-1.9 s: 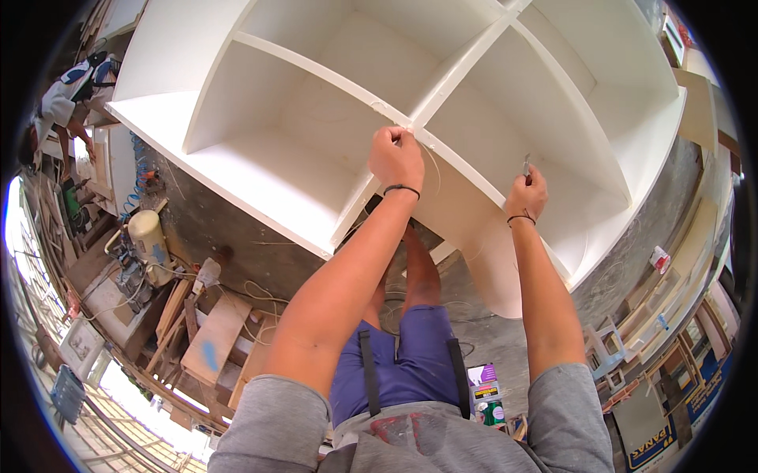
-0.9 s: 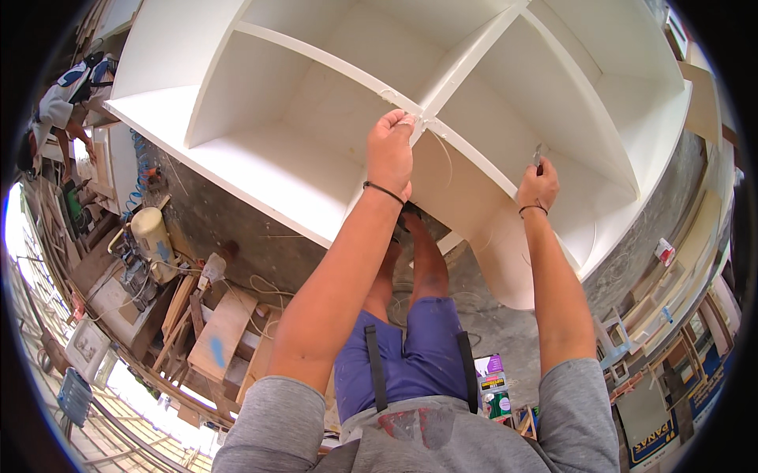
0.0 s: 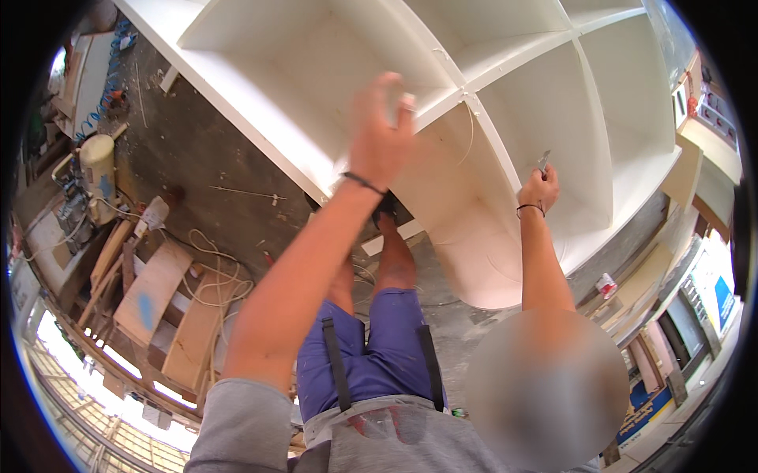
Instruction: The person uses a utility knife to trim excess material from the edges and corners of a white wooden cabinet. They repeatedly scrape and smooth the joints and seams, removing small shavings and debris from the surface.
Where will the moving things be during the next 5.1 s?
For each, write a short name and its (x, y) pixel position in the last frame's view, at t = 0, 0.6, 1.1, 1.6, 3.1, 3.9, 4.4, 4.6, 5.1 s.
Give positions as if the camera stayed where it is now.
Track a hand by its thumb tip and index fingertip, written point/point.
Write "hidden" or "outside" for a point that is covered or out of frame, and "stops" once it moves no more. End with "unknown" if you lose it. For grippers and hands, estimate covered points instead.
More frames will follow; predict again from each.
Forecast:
metal utility knife blade: (544, 164) (556, 93) (526, 65) (479, 78) (456, 95) (521, 115) (459, 90) (457, 89) (451, 103)
left hand: (407, 101)/(391, 81) (284, 94)/(266, 85) (289, 92)/(275, 85) (286, 88)/(274, 84) (291, 93)/(275, 85) (223, 72)/(217, 89) (223, 75)/(216, 95) stops
right hand: (537, 169)/(542, 164) (555, 96)/(551, 84) (526, 71)/(520, 60) (490, 77)/(496, 72) (467, 96)/(471, 89) (520, 114)/(510, 101) (479, 103)/(467, 92) (471, 110)/(460, 99) (462, 112)/(450, 106)

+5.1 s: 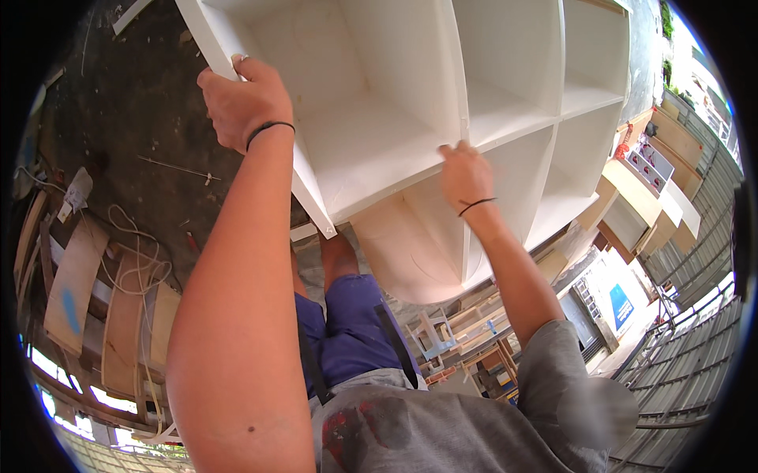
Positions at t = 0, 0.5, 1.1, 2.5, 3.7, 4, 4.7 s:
metal utility knife blade: (444, 151) (397, 172) (344, 193) (475, 204) (461, 161) (455, 189) (442, 240)
thin white edge trimming strip: (457, 183) (457, 183) (457, 183) (436, 160) (422, 164) hidden hidden
left hand: (241, 60)/(214, 78) (242, 58)/(213, 77) (231, 60)/(206, 82) (436, 168)/(428, 164) (423, 161)/(421, 167) (387, 166)/(384, 166) (439, 142)/(461, 128)
right hand: (452, 164)/(441, 152) (411, 186)/(401, 176) (369, 204)/(362, 191) (477, 211)/(475, 209) (473, 174)/(470, 170) (473, 166)/(468, 164) (438, 243)/(439, 238)

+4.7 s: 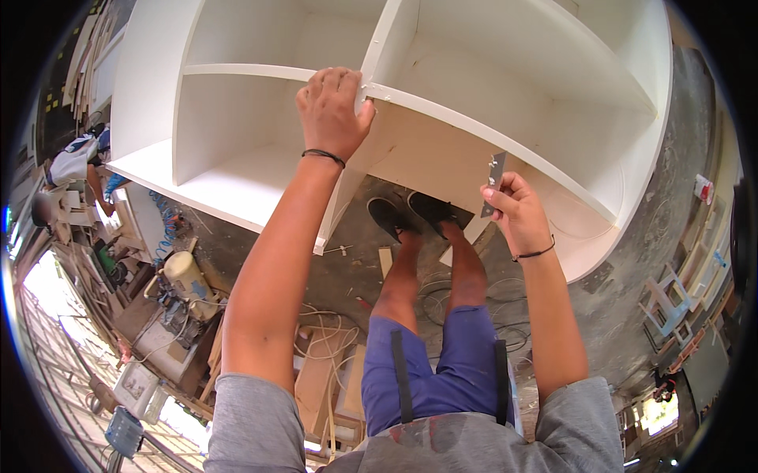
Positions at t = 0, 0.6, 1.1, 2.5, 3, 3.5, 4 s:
metal utility knife blade: (493, 183) (500, 204) (394, 113) (385, 170) (394, 178) (442, 182) (348, 179)
left hand: (365, 103)/(357, 75) (358, 92)/(349, 82) (282, 179)/(271, 177) (259, 162)/(255, 162) (229, 186)/(226, 177) (353, 196)/(359, 177) (348, 185)/(361, 177)
right hand: (486, 192)/(489, 185) (492, 210)/(494, 203) (401, 122)/(389, 103) (385, 176)/(388, 175) (397, 185)/(393, 170) (440, 186)/(439, 176) (353, 188)/(355, 180)

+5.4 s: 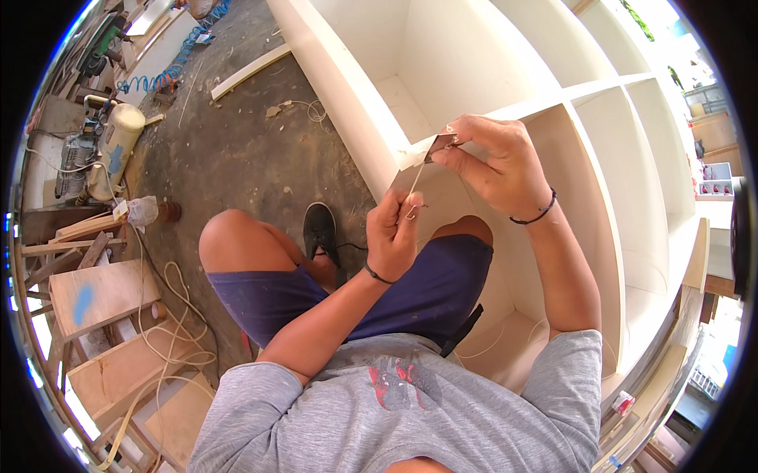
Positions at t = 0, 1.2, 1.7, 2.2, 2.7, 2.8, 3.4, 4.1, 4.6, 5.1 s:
metal utility knife blade: (441, 145) (429, 151) (433, 150) (426, 153) (511, 130) (544, 141) (542, 150) hidden hidden (503, 152)
thin white edge trimming strip: (416, 181) (401, 182) (397, 184) (393, 188) (287, 210) (254, 181) hidden hidden hidden hidden
left hand: (415, 200)/(415, 209) (397, 203)/(392, 213) (390, 207)/(386, 218) (387, 209)/(381, 221) (308, 221)/(309, 213) (267, 177)/(244, 154) (367, 0)/outside (366, 6)/(351, 7) (359, 8)/(346, 10) (367, 7)/(351, 8)
right hand: (440, 154)/(447, 149) (432, 157)/(437, 148) (431, 159)/(443, 155) (428, 162)/(436, 154) (500, 146)/(505, 130) (528, 157)/(533, 140) (539, 154)/(541, 136) (450, 169)/(444, 148) (465, 162)/(460, 130) (490, 143)/(492, 112)

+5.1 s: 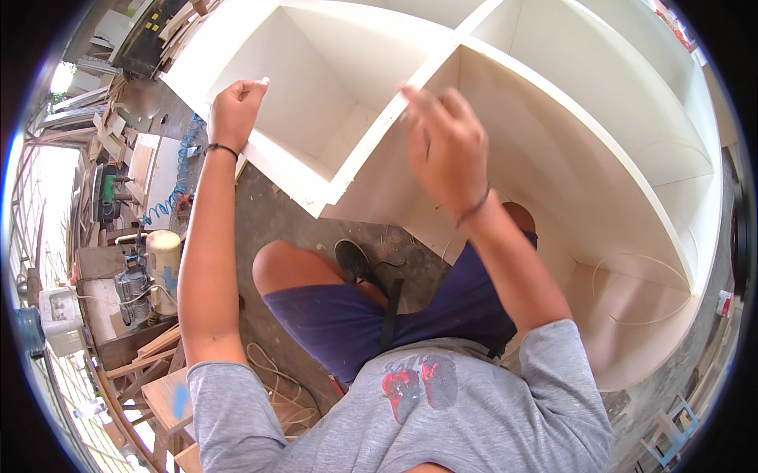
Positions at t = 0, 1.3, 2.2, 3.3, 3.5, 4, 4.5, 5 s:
metal utility knife blade: (424, 136) (394, 166) hidden hidden (393, 150) (403, 145) (412, 141) (422, 137)
right hand: (409, 135)/(387, 109) (387, 162)/(366, 126) (387, 156)/(369, 128) (363, 189)/(344, 166) (393, 149)/(374, 119) (389, 173)/(366, 146) (377, 185)/(356, 158) (411, 130)/(395, 100)

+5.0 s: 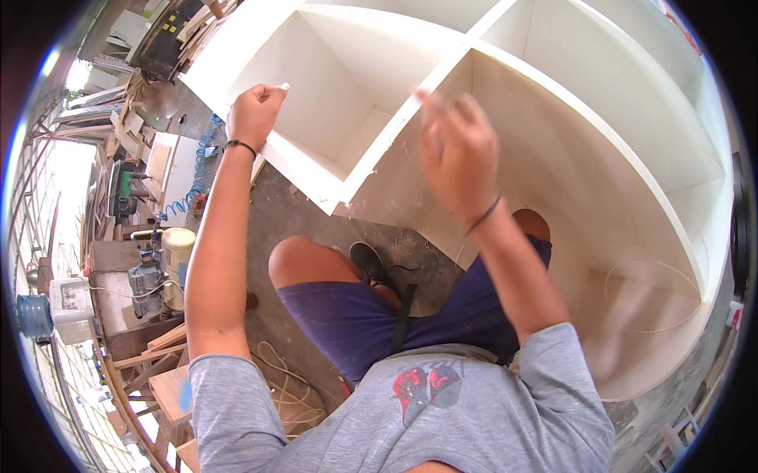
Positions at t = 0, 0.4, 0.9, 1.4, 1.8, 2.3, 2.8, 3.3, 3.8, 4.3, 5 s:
metal utility knife blade: (434, 140) (422, 146) (408, 154) (394, 179) (382, 199) (368, 224) (402, 183) (377, 198) (353, 212) (384, 198) (409, 161)
right hand: (424, 133)/(407, 104) (388, 182)/(361, 156) (399, 167)/(386, 133) (377, 194)/(361, 167) (369, 204)/(351, 175) (371, 214)/(355, 183) (391, 182)/(374, 148) (380, 190)/(357, 162) (371, 211)/(350, 189) (381, 195)/(365, 167) (406, 159)/(393, 129)

